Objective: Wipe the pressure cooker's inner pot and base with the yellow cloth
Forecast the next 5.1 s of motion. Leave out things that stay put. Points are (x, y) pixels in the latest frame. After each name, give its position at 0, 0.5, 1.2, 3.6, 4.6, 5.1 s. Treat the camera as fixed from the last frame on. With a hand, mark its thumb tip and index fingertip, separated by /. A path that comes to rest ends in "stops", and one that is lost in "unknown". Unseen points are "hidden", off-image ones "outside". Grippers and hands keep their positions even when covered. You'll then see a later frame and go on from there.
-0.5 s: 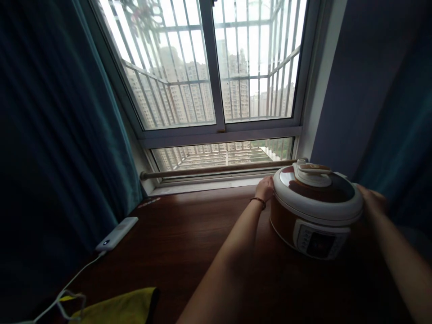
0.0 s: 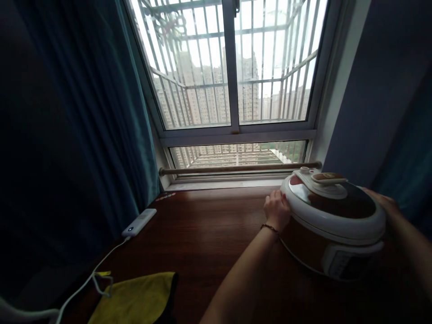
brown and white pressure cooker body: (328, 244) (303, 237) (281, 239) (171, 228) stops
pressure cooker lid: (331, 201) (310, 198) (285, 198) (164, 193) stops
left hand: (284, 194)/(284, 194) (271, 180)/(276, 178) (250, 185)/(254, 181) (143, 242)/(128, 238) (248, 242)/(257, 245) (248, 243)/(257, 247)

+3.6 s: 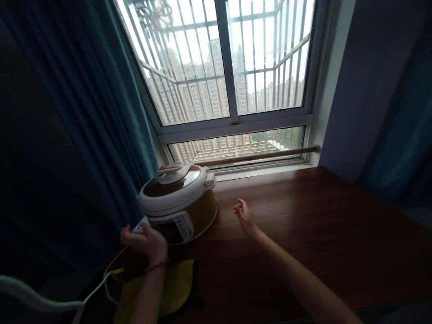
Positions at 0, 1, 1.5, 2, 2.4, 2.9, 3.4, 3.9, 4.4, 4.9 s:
left hand: (161, 229)/(144, 226) (261, 221)/(270, 223) stops
right hand: (236, 204)/(237, 199) (254, 223)/(256, 235) (252, 225)/(250, 232) stops

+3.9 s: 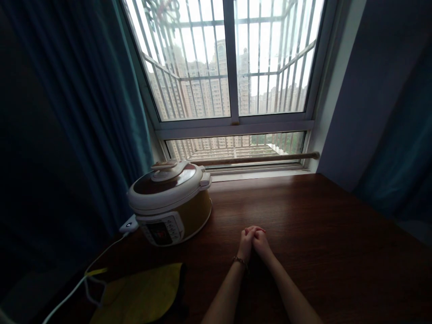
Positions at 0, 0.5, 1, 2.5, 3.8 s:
yellow cloth with black trim: (141, 293) (141, 293) (141, 293) (184, 287) (267, 282)
left hand: (256, 227)/(264, 231) (257, 227)/(264, 231) (256, 227)/(264, 230) (206, 288)/(203, 273) (254, 296)/(250, 269)
right hand: (246, 230)/(244, 237) (246, 231)/(244, 236) (246, 231)/(243, 237) (226, 269)/(224, 280) (275, 294)/(274, 276)

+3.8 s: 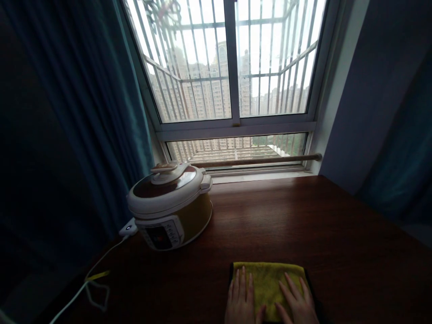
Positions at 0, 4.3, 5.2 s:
brown and white pressure cooker body: (174, 221) (219, 221) (240, 213)
pressure cooker lid: (165, 185) (216, 183) (238, 178)
right hand: (277, 302)/(276, 284) (254, 179)/(255, 181) unknown

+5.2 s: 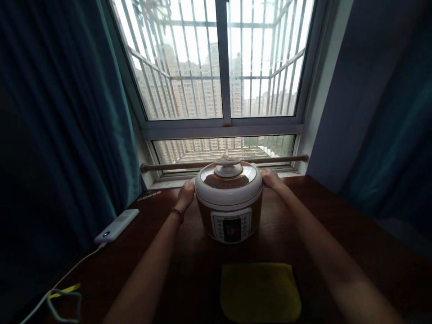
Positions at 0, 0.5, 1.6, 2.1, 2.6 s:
brown and white pressure cooker body: (229, 214) (238, 217) (242, 218) stops
pressure cooker lid: (228, 178) (237, 180) stops
left hand: (194, 181)/(198, 184) (206, 176)/(210, 178) (202, 187)/(203, 183) stops

